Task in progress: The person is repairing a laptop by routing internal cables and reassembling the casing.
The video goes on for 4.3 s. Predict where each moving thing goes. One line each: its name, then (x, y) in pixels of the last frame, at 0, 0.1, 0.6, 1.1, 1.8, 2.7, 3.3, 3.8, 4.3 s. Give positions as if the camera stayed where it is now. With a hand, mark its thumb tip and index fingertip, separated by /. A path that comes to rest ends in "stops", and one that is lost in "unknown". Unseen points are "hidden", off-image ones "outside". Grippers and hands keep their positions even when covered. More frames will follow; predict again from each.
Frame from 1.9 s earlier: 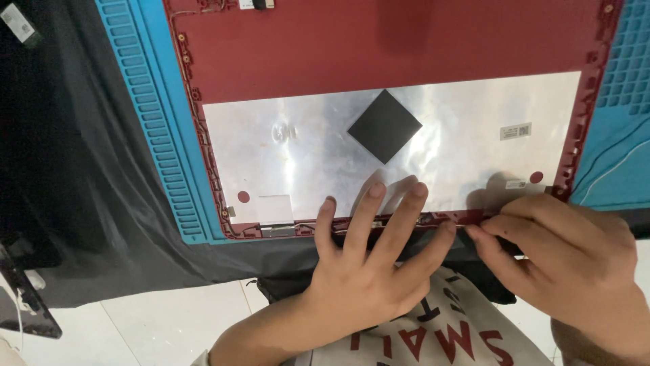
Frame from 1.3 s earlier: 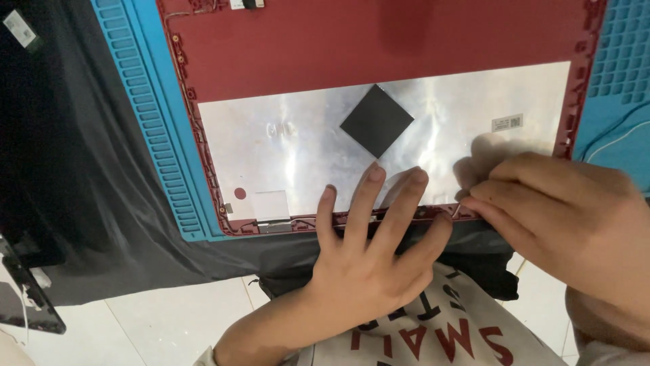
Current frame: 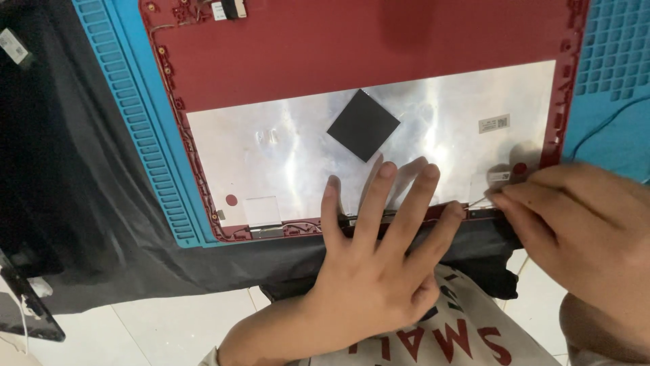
thin white antenna cable: (481, 200) (489, 197) (493, 210) (474, 209) (482, 208) (482, 210) (480, 206) (481, 212) (490, 210)
left hand: (431, 271)/(458, 213) (433, 274)/(457, 207) (438, 259)/(453, 208) (444, 263)/(458, 217) (444, 263)/(456, 217) (450, 263)/(456, 214) (448, 250)/(459, 217) (453, 259)/(456, 220) (457, 246)/(490, 206)
right hand: (499, 211)/(511, 198) (512, 201)/(528, 187) (510, 231)/(512, 205) (503, 244)/(494, 215) (493, 219)/(506, 203) (503, 223)/(504, 204) (500, 213)/(510, 201) (509, 225)/(505, 211) (504, 238)/(504, 215)

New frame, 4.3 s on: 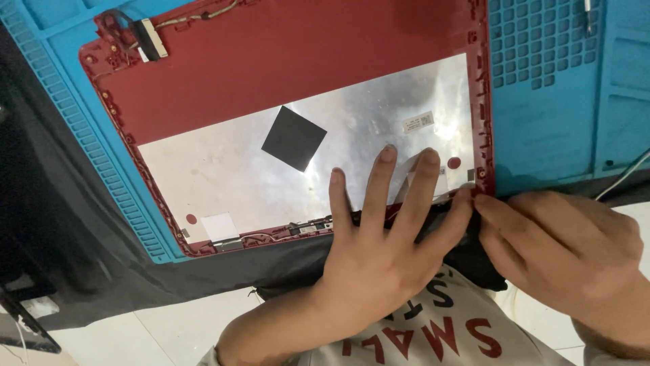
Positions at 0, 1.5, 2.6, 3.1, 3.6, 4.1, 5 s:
thin white antenna cable: (473, 196) (500, 208) (497, 206) (489, 203) (500, 204) (497, 199) (504, 186)
left hand: (440, 235)/(463, 192) (430, 231)/(480, 197) (438, 237)/(489, 204) (444, 236)/(486, 208) (437, 237)/(485, 209) (453, 236)/(491, 207) (469, 235)/(495, 199)
right hand: (491, 224)/(487, 200) (517, 234)/(522, 202) (521, 227)/(520, 205) (500, 216)/(529, 209) (526, 218)/(518, 197) (518, 204)/(524, 191) (539, 193)/(531, 167)

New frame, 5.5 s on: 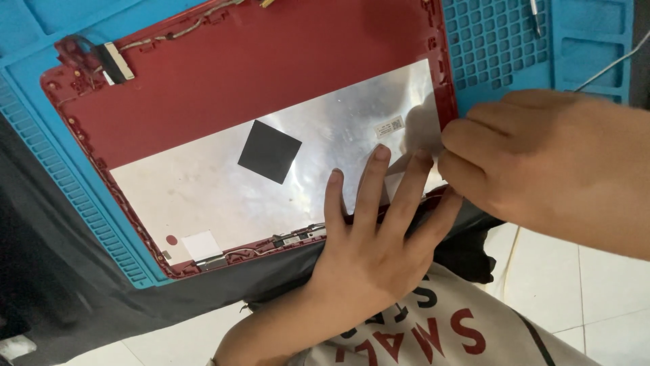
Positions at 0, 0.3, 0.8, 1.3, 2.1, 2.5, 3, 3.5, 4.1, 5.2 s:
thin white antenna cable: (447, 183) (452, 167) (458, 164) (459, 154) (456, 159) (470, 152) (467, 152) (464, 155) (453, 150) (459, 139)
left hand: (424, 228)/(454, 186) (439, 242)/(465, 188) (445, 251)/(463, 179) (453, 255)/(463, 175) (444, 256)/(455, 176) (440, 256)/(459, 170) (442, 254)/(458, 169) (438, 253)/(465, 171) (451, 253)/(463, 163) (461, 247)/(454, 160)
right hand: (491, 184)/(468, 151) (490, 167)/(467, 146) (475, 164)/(475, 140) (471, 145)/(470, 128) (474, 171)/(477, 140) (490, 169)/(497, 146) (490, 162)/(490, 137) (489, 159)/(474, 134) (472, 155)/(474, 130) (473, 140)/(464, 118)

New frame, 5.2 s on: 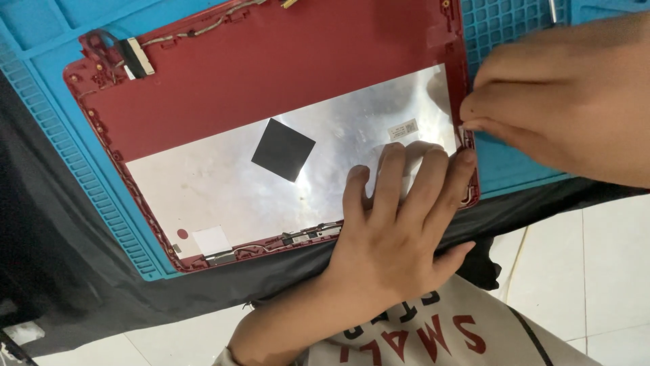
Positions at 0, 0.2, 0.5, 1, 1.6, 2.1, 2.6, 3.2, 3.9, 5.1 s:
thin white antenna cable: (464, 134) (462, 133) (471, 124) (460, 117) (462, 120) (456, 119) (459, 108) (461, 101) (460, 81) (455, 45)
left hand: (465, 244)/(460, 155) (470, 249)/(456, 153) (470, 252)/(458, 159) (463, 250)/(459, 159) (467, 248)/(462, 157) (465, 248)/(465, 155) (464, 247)/(465, 155) (464, 251)/(468, 159) (479, 268)/(464, 155) (475, 226)/(463, 124)
right hand: (478, 135)/(470, 113) (472, 130)/(480, 115) (484, 128)/(491, 108) (469, 116)/(477, 94) (505, 121)/(477, 95) (460, 116)/(454, 101) (449, 95)/(450, 79) (460, 85)/(466, 64) (478, 68)/(474, 42) (463, 34)/(466, 6)

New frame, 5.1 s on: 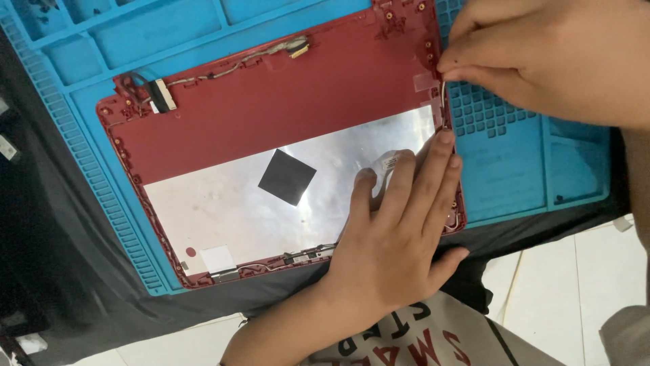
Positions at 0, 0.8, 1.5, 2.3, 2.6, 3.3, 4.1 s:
thin white antenna cable: (444, 94) (444, 76) (446, 72) (454, 72) (454, 61) (453, 45) (452, 41)
left hand: (461, 250)/(448, 158) (463, 252)/(448, 158) (467, 253)/(453, 160) (472, 252)/(459, 160) (476, 251)/(460, 159) (472, 251)/(460, 157) (478, 250)/(463, 156)
right hand: (450, 85)/(452, 63) (453, 59)/(463, 41) (460, 60)/(468, 37) (452, 44)/(467, 13) (444, 38)/(472, 13) (454, 27)/(468, 6) (454, 15)/outside

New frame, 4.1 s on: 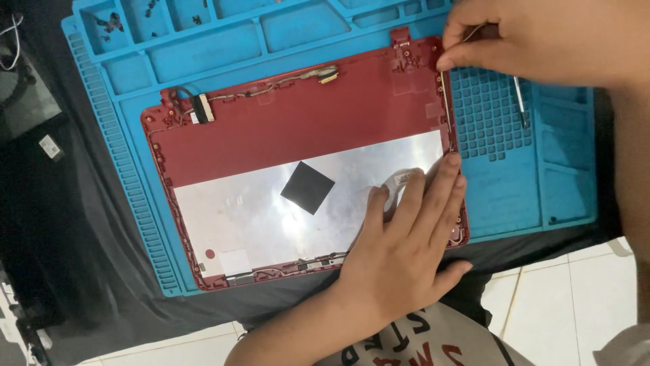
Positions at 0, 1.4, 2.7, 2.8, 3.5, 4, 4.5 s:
left hand: (467, 264)/(453, 179) (461, 209)/(444, 127) (459, 212)/(447, 128) (460, 211)/(447, 127) (459, 209)/(446, 127) (457, 212)/(450, 123) (473, 225)/(453, 126)
right hand: (445, 65)/(457, 52) (443, 72)/(456, 52) (442, 80)/(447, 63) (446, 75)/(454, 59) (450, 74)/(458, 64) (449, 65)/(457, 51) (443, 66)/(458, 49)

